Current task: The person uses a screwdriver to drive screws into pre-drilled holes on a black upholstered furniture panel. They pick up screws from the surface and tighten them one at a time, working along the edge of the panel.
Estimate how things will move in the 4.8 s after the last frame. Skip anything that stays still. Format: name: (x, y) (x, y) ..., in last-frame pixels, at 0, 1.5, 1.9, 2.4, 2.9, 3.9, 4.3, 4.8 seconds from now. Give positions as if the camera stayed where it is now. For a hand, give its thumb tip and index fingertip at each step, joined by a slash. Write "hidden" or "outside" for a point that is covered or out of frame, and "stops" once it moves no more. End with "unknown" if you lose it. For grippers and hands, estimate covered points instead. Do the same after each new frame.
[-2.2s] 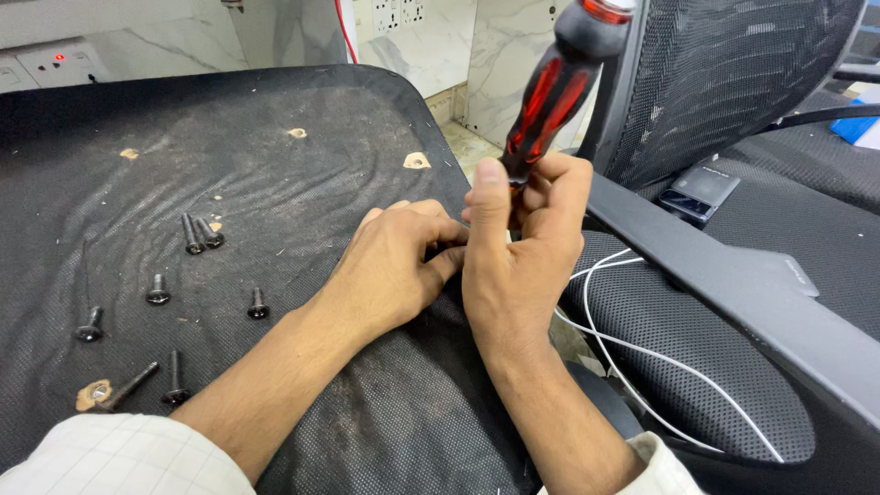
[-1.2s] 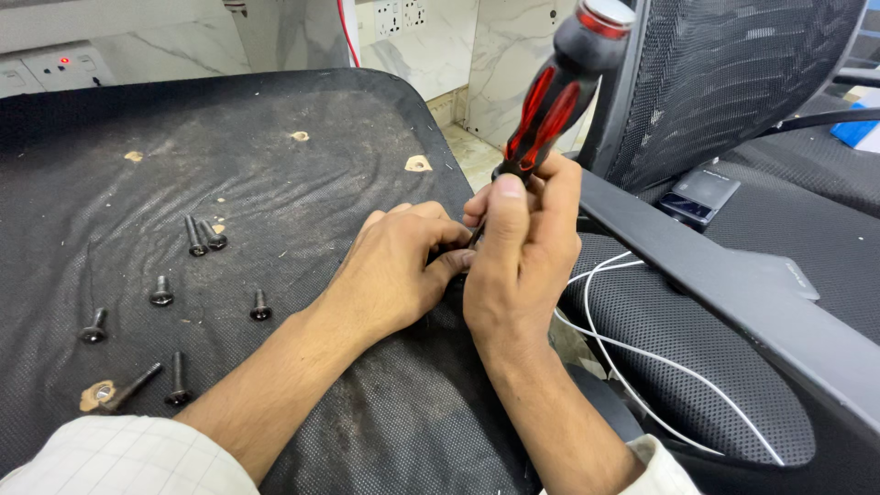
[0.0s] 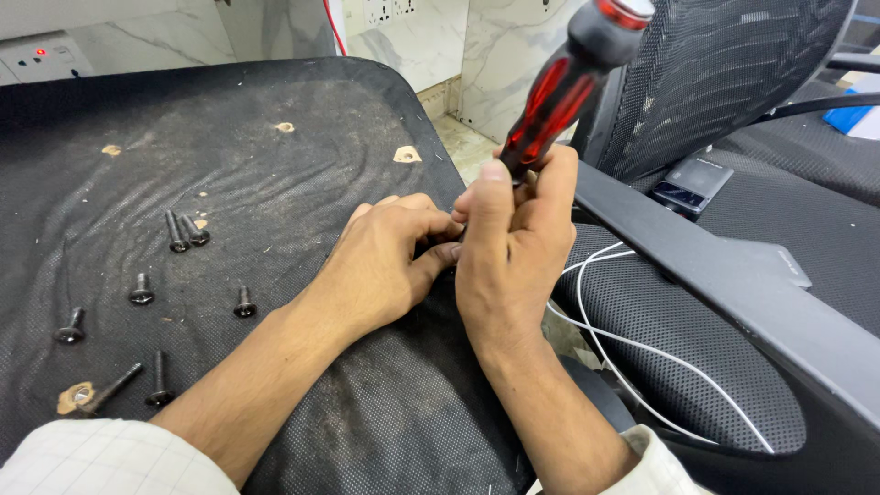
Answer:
red and black screwdriver: (543, 121) (522, 116) (526, 118) (532, 127) (517, 117) (507, 113) stops
left hand: (458, 256)/(463, 233) (453, 251)/(461, 235) (455, 251)/(461, 238) (452, 254)/(468, 231) (454, 253)/(453, 248) (450, 251)/(440, 247) stops
right hand: (494, 161)/(500, 156) (480, 165)/(508, 167) (481, 162)/(516, 162) (477, 167)/(518, 158) (475, 165)/(501, 149) (482, 169)/(487, 152) (481, 180)/(483, 156) (481, 161)/(484, 152)

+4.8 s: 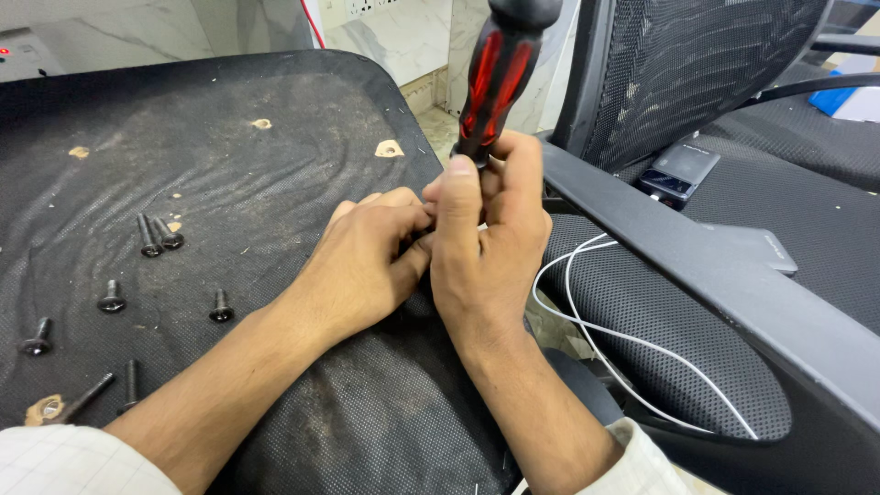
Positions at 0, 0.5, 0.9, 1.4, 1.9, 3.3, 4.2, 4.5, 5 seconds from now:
red and black screwdriver: (491, 100) (477, 96) (488, 107) (482, 108) (463, 115) (462, 109) (462, 103) (466, 102) (464, 110)
left hand: (434, 250)/(426, 244) (435, 245)/(430, 242) (433, 246)/(432, 236) (427, 244)/(422, 235) (429, 240)/(428, 229) (418, 245)/(423, 229) (425, 246)/(422, 234) (423, 249)/(427, 237) (416, 256)/(425, 240)
right hand: (460, 153)/(464, 144) (461, 152)/(469, 123) (468, 162)/(464, 130) (457, 158)/(458, 140) (440, 147)/(460, 146) (433, 152)/(457, 147) (446, 149)/(460, 145) (446, 153)/(458, 135) (424, 146)/(468, 149)

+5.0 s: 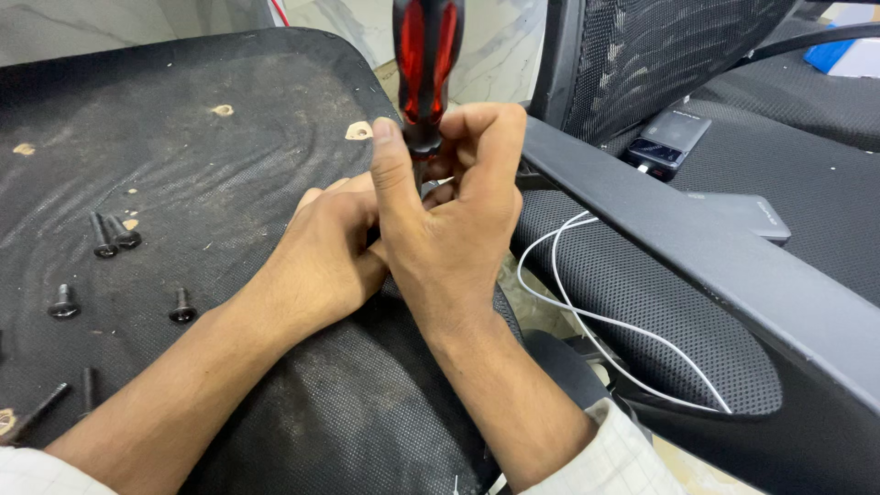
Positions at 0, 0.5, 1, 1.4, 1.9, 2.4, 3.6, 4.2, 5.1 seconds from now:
left hand: (392, 247)/(400, 230) (397, 236)/(399, 227) (391, 247)/(393, 230) (398, 242)/(401, 228) (402, 238)/(398, 224) (403, 232)/(404, 220) (406, 233)/(400, 223) (401, 236)/(403, 225) (400, 240)/(401, 235)
right hand: (384, 128)/(433, 130) (399, 126)/(439, 114) (414, 131)/(420, 117) (389, 135)/(422, 135) (408, 132)/(435, 108) (424, 144)/(423, 105) (412, 143)/(438, 103) (400, 134)/(424, 119) (397, 135)/(437, 125)

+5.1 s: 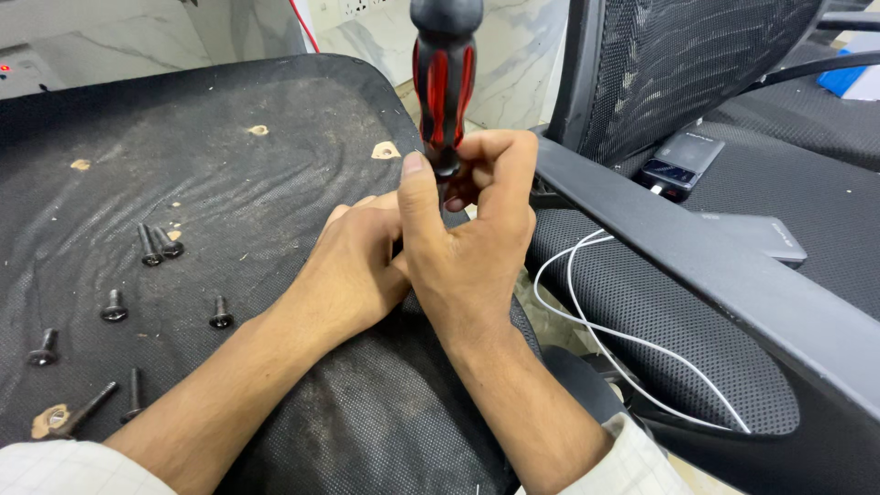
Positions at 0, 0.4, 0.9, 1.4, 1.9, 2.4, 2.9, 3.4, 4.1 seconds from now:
right hand: (419, 156)/(457, 147) (418, 166)/(447, 154) (418, 168)/(455, 159) (422, 158)/(447, 144) (434, 166)/(453, 130) (434, 167)/(441, 149) (429, 153)/(451, 137) (428, 159)/(463, 153) (437, 165)/(430, 142)

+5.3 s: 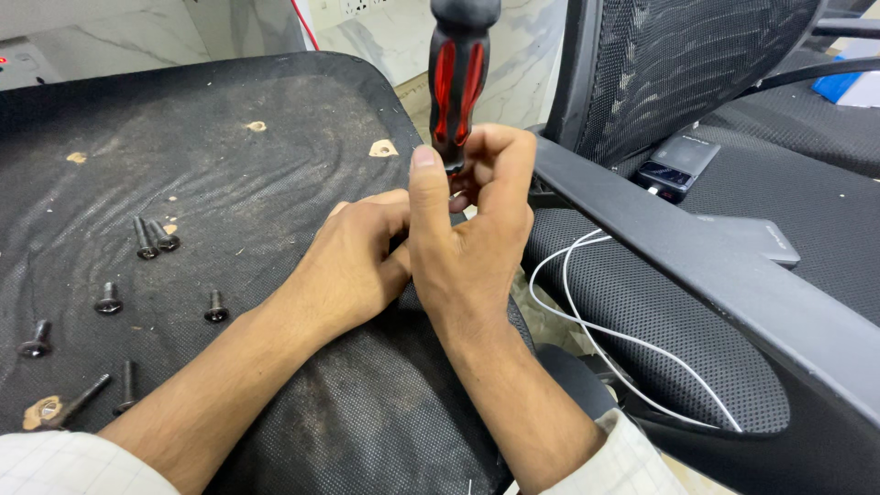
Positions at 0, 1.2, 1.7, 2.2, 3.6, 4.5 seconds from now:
right hand: (426, 143)/(457, 143) (424, 159)/(456, 152) (420, 155)/(453, 148) (420, 150)/(446, 141) (442, 172)/(447, 146) (446, 171)/(448, 159)

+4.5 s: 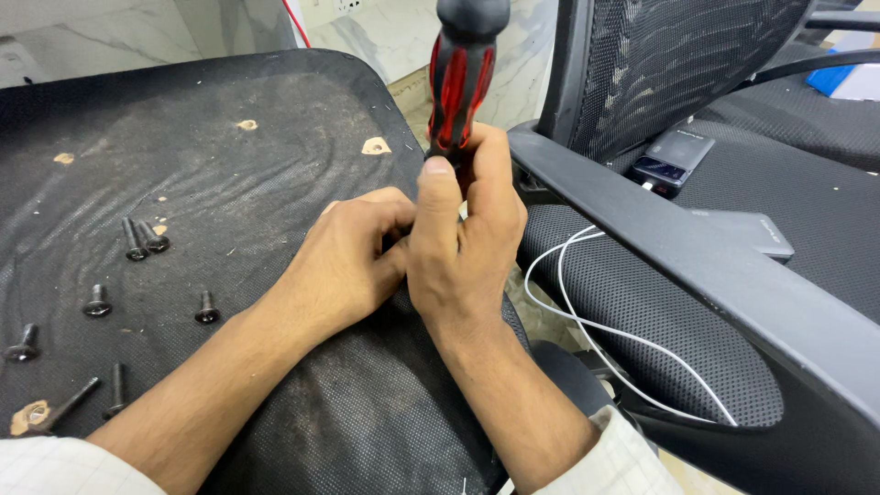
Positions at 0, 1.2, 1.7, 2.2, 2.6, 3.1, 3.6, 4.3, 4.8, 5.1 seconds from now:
red and black screwdriver: (455, 107) (442, 107) (456, 109) (445, 103) (449, 106) (444, 100) (475, 116) (449, 99) (435, 86) (403, 100)
right hand: (438, 168)/(440, 155) (429, 166)/(436, 153) (437, 168)/(436, 156) (416, 154)/(430, 141) (422, 163)/(433, 149) (426, 156)/(428, 145) (450, 165)/(434, 134) (437, 156)/(440, 125) (420, 147)/(447, 145) (350, 110)/(384, 116)

